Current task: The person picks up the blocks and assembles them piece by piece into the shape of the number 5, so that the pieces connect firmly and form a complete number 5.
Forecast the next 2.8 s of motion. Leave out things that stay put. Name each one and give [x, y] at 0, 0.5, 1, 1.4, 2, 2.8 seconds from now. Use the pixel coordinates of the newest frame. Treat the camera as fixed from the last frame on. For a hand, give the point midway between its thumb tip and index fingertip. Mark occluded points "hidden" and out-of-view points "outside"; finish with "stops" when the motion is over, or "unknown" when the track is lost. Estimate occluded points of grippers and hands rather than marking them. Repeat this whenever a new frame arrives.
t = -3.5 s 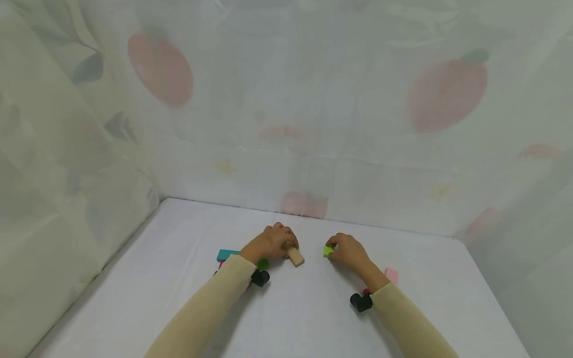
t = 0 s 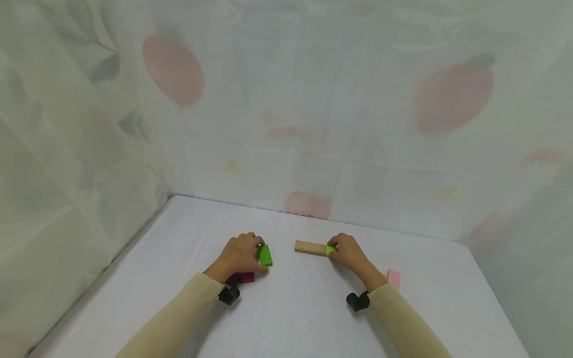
green rectangular block: [265, 256] [265, 255] [276, 251] [283, 249] [289, 248] [290, 249]
left hand: [259, 259] [259, 258] [270, 253] [278, 251] [283, 250] [284, 251]

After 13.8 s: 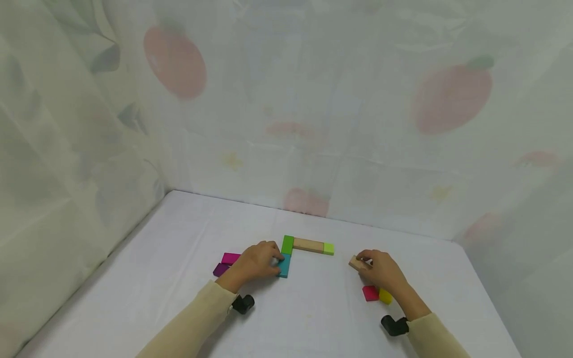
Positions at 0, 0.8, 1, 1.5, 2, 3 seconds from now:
long natural wood block: [358, 265] [352, 263] [348, 263] [327, 268] [310, 277] [299, 280]
right hand: [352, 267] [345, 264] [341, 264] [321, 271] [303, 277] [295, 282]

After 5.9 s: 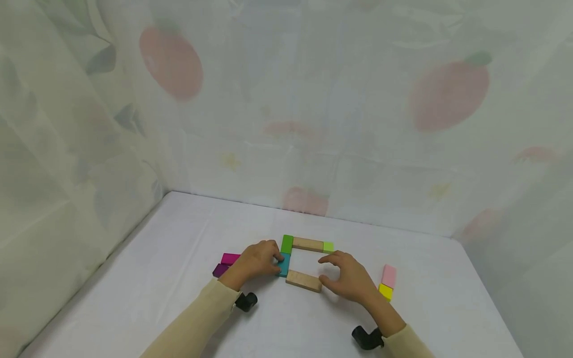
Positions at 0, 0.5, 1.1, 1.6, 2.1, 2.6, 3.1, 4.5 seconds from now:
light pink rectangular block: [389, 275] [389, 275] [389, 275] [388, 275] [388, 276] [389, 276] [389, 276] [364, 281]
right hand: [314, 272] [339, 268] [375, 274] [383, 280] [384, 281] [385, 281] [385, 282] [359, 285]

